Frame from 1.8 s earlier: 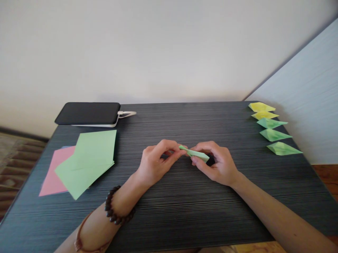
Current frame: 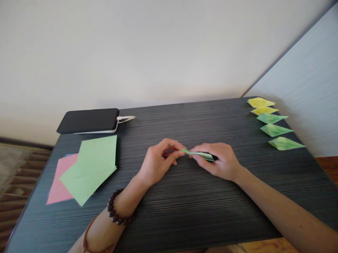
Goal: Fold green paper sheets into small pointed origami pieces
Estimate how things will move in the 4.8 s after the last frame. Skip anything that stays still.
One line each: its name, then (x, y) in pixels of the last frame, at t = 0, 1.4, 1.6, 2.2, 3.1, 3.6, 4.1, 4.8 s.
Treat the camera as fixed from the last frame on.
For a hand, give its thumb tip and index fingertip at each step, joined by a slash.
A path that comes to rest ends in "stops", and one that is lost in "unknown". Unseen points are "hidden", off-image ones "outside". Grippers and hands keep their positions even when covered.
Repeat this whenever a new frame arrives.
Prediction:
light green folded origami paper: (197, 155) (197, 150) (193, 148) (190, 146) (186, 145) (190, 143) (190, 173) (188, 158)
left hand: (184, 153)/(181, 151) (176, 150)/(180, 149) (171, 146)/(174, 142) (174, 146)/(171, 138) (171, 140)/(170, 143) (173, 143)/(173, 146) (193, 174)/(201, 160) (190, 162)/(193, 146)
right hand: (196, 158)/(192, 154) (210, 156)/(191, 146) (200, 160)/(195, 139) (204, 145)/(204, 148) (204, 143)/(199, 145) (206, 139)/(202, 141) (193, 153)/(189, 151) (192, 156)/(190, 147)

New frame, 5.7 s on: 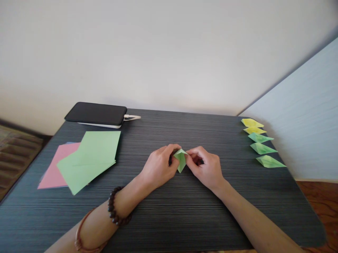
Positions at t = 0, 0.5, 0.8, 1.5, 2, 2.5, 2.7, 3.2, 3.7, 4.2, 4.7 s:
left hand: (174, 157)/(181, 150) (175, 155)/(179, 153) (174, 156)/(179, 154) (175, 170)/(184, 159) (176, 170)/(185, 159) (177, 167)/(184, 160) (177, 167)/(184, 160) (176, 165)/(184, 161) (175, 165)/(182, 161) (177, 167)/(183, 160) (179, 167)/(179, 157)
right hand: (186, 157)/(186, 157) (187, 159)/(185, 157) (190, 160)/(183, 159) (191, 166)/(183, 162) (192, 164)/(183, 161) (192, 166)/(182, 162) (192, 166)/(181, 162) (192, 167)/(181, 164) (191, 168)/(180, 163) (190, 167)/(180, 163) (186, 161)/(184, 155)

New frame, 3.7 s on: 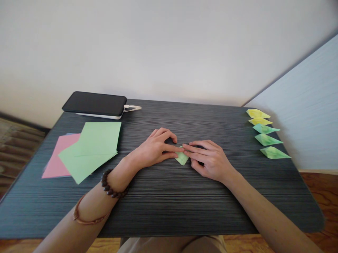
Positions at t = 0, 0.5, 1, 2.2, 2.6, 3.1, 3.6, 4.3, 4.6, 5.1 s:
light green folded origami paper: (183, 157) (183, 157) (183, 155) (184, 154) (180, 150) stops
left hand: (177, 156)/(184, 152) (179, 157)/(185, 151) (181, 158)/(181, 148) (179, 157)/(181, 148) (179, 149)/(179, 146) (182, 155)/(177, 144) (182, 156)/(175, 144) (181, 155)/(183, 143) (181, 155)/(183, 143) (182, 155)/(178, 144)
right hand: (193, 158)/(182, 154) (192, 158)/(182, 154) (188, 152)/(186, 147) (187, 157)/(184, 146) (188, 153)/(184, 147) (190, 152)/(184, 147) (191, 150)/(188, 149) stops

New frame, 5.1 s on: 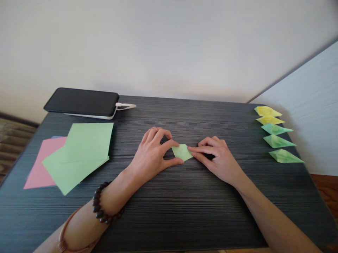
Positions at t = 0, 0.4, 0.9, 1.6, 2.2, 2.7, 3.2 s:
left hand: (181, 160)/(178, 147) (181, 160)/(177, 146) (180, 159)/(181, 146) (176, 159)/(180, 148) (177, 155)/(179, 152) (178, 156)/(182, 153) (179, 153)/(179, 150)

